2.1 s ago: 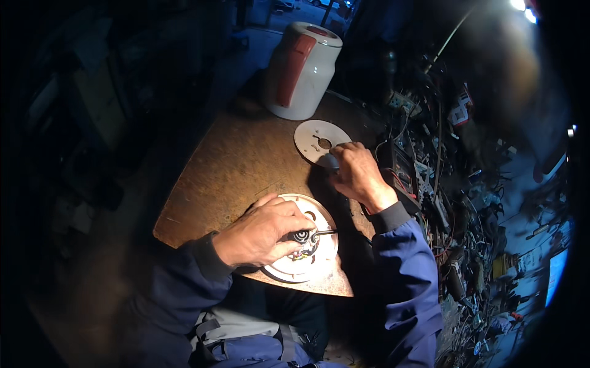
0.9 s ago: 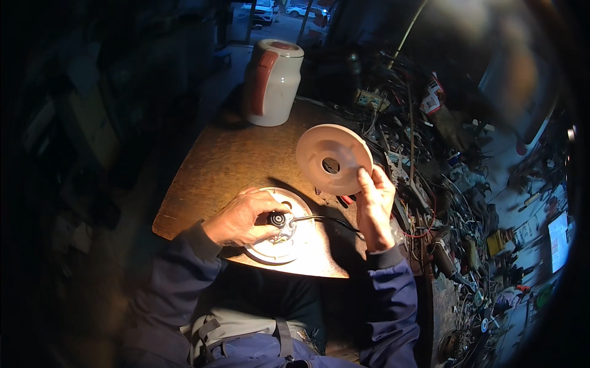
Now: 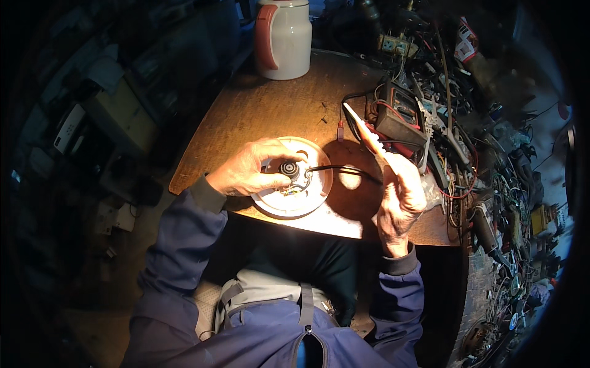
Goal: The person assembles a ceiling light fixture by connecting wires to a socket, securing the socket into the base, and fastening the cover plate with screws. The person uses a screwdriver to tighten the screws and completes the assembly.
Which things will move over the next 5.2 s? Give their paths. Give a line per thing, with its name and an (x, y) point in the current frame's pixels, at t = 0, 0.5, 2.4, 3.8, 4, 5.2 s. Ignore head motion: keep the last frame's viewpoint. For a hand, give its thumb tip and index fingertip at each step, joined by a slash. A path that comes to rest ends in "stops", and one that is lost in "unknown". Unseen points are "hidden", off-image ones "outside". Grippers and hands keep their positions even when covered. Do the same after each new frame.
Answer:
white round cover plate with center hole: (365, 134) (374, 134) (317, 177) (337, 184) (351, 172) (357, 160)
black cylindrical socket: (289, 168) (289, 169) hidden hidden (298, 184) (292, 172)
left hand: (286, 186)/(303, 160) (285, 188)/(302, 161) (265, 172)/(287, 163) (287, 215)/(288, 195) (289, 220)/(289, 186) (278, 195)/(283, 171)
right hand: (384, 174)/(385, 158) (386, 172)/(390, 156) (359, 189)/(374, 167) (388, 194)/(393, 185) (395, 183)/(398, 173) (388, 179)/(394, 168)

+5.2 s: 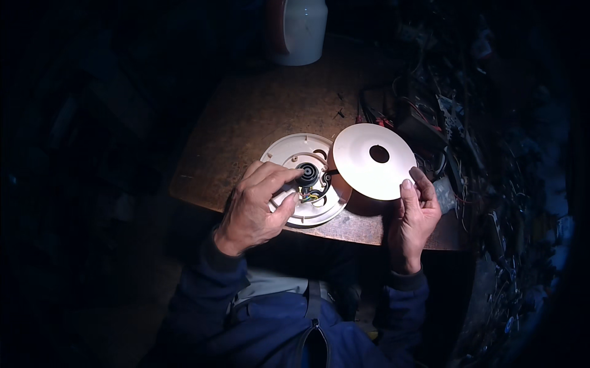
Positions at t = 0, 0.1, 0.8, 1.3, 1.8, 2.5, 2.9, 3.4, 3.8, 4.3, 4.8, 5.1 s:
white round cover plate with center hole: (375, 160) (378, 154) (346, 110) (340, 109) stops
black cylindrical socket: (307, 173) (307, 174) (306, 174) (307, 178) (307, 179) (308, 169) (308, 163) (308, 160) (307, 161) (306, 163) (301, 156) (303, 150)
left hand: (292, 197)/(298, 172) (287, 196)/(298, 172) (285, 195)/(298, 165) (296, 197)/(319, 167) (297, 196)/(316, 168) (300, 185)/(316, 159) (306, 183)/(318, 155) (307, 180)/(320, 147) (304, 181)/(321, 150) (302, 183)/(311, 157) (305, 171)/(309, 157) (306, 165)/(309, 149)
right hand: (406, 182)/(412, 170) (403, 177)/(414, 162) (373, 122)/(385, 105) (319, 215)/(326, 173) (318, 217)/(324, 175) (321, 204)/(322, 187) (320, 198)/(322, 188) (320, 196)/(323, 185) (316, 185)/(318, 186) (313, 187)/(316, 185) (314, 188)/(320, 186) (315, 188)/(317, 181)

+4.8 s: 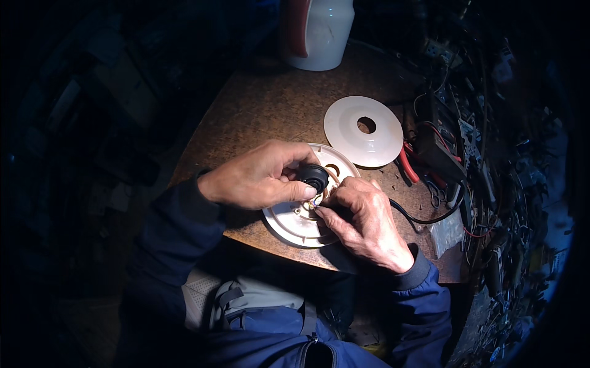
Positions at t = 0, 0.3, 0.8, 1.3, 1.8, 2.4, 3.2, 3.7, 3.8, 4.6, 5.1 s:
left hand: (316, 197)/(320, 179) (317, 189)/(322, 170) (312, 197)/(320, 175) (304, 188)/(315, 169) (308, 180)/(321, 165) (315, 171)/(327, 162) (317, 173)/(326, 164) (312, 189)/(325, 166) (309, 195)/(326, 169) (307, 198)/(321, 175) (312, 193)/(328, 169)
right hand: (322, 213)/(329, 211) (323, 213)/(326, 205) (319, 208)/(331, 207) (320, 205)/(326, 200) (316, 207)/(324, 205) (323, 209)/(330, 197) (324, 230)/(324, 207) (324, 254)/(324, 207) (324, 253)/(324, 208) (325, 247)/(323, 215) (323, 228)/(327, 213)

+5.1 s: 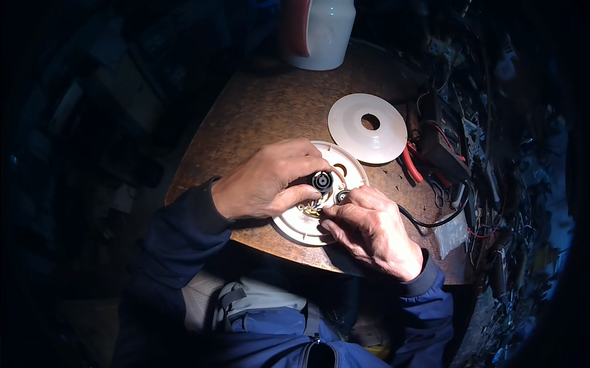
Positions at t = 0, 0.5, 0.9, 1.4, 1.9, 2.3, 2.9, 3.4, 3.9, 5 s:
black cylindrical socket: (321, 181) (323, 180) (323, 175) (327, 171) (328, 170) (327, 170) (327, 170) (325, 178) (322, 190) (322, 192)
left hand: (314, 194)/(330, 170) (316, 194)/(329, 170) (316, 189)/(324, 164) (320, 187)/(323, 162) (322, 186)/(323, 163) (321, 185)/(322, 163) (321, 185)/(321, 165) (321, 194)/(323, 169) (316, 204)/(329, 180) (315, 212)/(329, 183)
right hand: (326, 229)/(329, 215) (323, 219)/(330, 211) (331, 220)/(337, 208) (333, 235)/(326, 216) (327, 229)/(323, 207) (325, 226)/(320, 209) (328, 227)/(318, 208) (332, 243)/(343, 216) (328, 254)/(340, 219) (335, 234)/(335, 219)

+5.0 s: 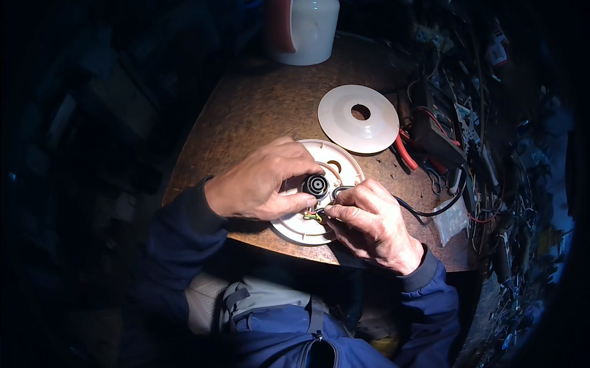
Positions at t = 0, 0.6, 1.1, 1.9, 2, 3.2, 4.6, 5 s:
left hand: (310, 206)/(322, 176) (303, 211)/(325, 175) (296, 206)/(323, 173) (295, 215)/(323, 173) (296, 215)/(323, 173) (304, 212)/(331, 174) (305, 201)/(331, 175) (312, 201)/(333, 174)
right hand: (332, 227)/(330, 211) (326, 220)/(328, 206) (331, 220)/(330, 208) (332, 223)/(333, 211) (332, 222)/(334, 211) (329, 217)/(325, 206) (322, 217)/(328, 212) (330, 221)/(331, 211)

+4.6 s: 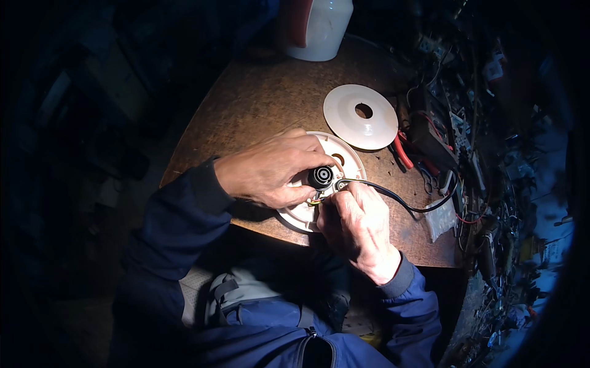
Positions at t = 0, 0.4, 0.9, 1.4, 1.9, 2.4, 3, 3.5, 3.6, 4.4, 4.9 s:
right hand: (325, 208)/(332, 203) (333, 212)/(334, 202) (335, 227)/(322, 205) (328, 220)/(324, 210) (328, 218)/(321, 207) (324, 221)/(331, 208) (325, 219)/(332, 207) (326, 217)/(331, 208) (326, 216)/(331, 207) (334, 212)/(329, 203) (332, 217)/(328, 211)

